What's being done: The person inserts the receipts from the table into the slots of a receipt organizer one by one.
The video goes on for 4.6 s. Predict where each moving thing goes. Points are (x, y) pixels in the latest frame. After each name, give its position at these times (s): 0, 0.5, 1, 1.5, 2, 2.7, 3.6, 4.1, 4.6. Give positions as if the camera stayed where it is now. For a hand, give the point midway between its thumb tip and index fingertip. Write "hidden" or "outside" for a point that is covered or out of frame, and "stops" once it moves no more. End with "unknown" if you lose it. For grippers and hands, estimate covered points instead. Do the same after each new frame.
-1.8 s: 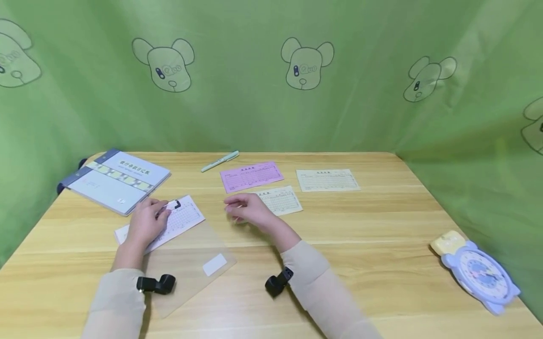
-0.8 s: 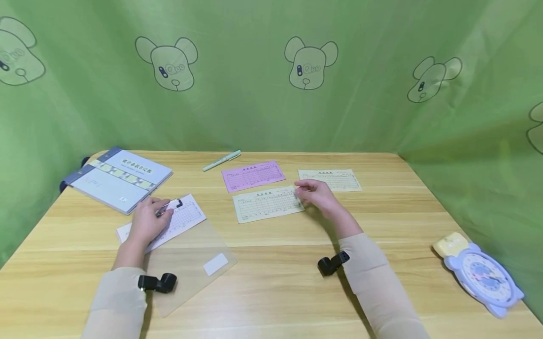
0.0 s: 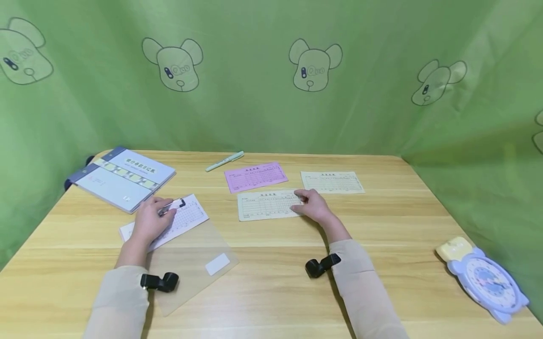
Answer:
pale yellow receipt: (271, 204) (272, 205) (272, 205) (269, 206) (269, 205) (259, 203) (202, 226) (184, 228) (180, 231)
right hand: (306, 199) (305, 200) (306, 199) (304, 198) (305, 198) (301, 200) (250, 209) (230, 215) (221, 217)

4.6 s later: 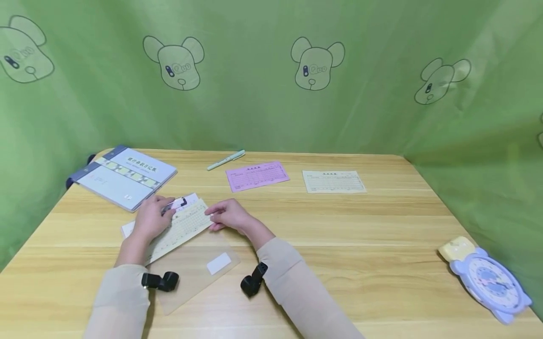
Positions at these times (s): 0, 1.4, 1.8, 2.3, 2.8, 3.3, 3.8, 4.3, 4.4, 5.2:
pale yellow receipt: (182, 230) (177, 219) (178, 218) stops
right hand: (223, 216) (215, 208) (217, 209) (229, 213) (268, 201) (323, 184) (368, 176) (369, 178) (368, 179) (364, 182)

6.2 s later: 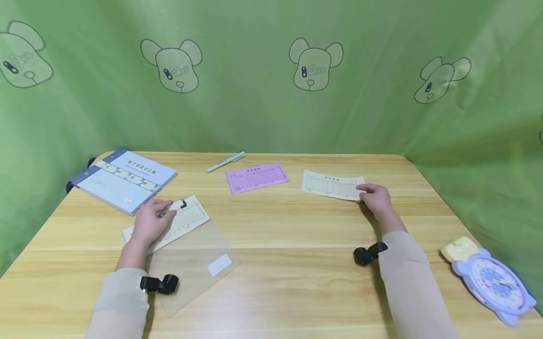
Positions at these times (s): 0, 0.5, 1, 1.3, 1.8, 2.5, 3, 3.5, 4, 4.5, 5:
pale yellow receipt: (333, 186) (323, 175) (288, 176) (265, 182) (231, 206) (200, 226) (184, 231) (182, 231) (181, 228) (179, 225) (178, 221)
right hand: (371, 191) (363, 181) (331, 180) (310, 182) (276, 196) (245, 208) (228, 215) (223, 217) (221, 216) (217, 214) (216, 210)

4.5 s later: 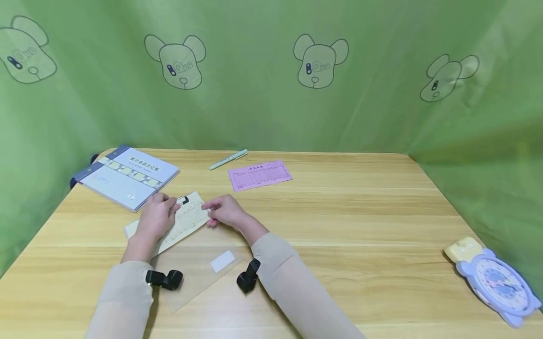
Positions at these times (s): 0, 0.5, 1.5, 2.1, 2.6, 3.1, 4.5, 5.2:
pink receipt: (260, 175) (260, 175) (260, 175) (260, 175) (258, 176) (259, 179) (270, 192) (257, 193)
right hand: (220, 211) (219, 208) (226, 209) (264, 187) (293, 173) (294, 174) (304, 188) (297, 187)

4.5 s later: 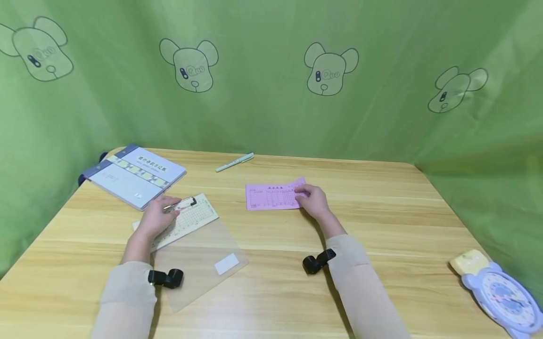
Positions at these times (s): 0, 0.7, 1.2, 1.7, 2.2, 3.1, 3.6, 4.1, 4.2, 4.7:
pink receipt: (276, 196) (263, 197) (226, 219) (196, 229) (188, 231) (190, 227) (189, 225) (187, 218) (187, 218) hidden
right hand: (310, 193) (303, 192) (270, 204) (243, 214) (233, 216) (231, 215) (231, 214) (228, 209) (227, 208) unknown

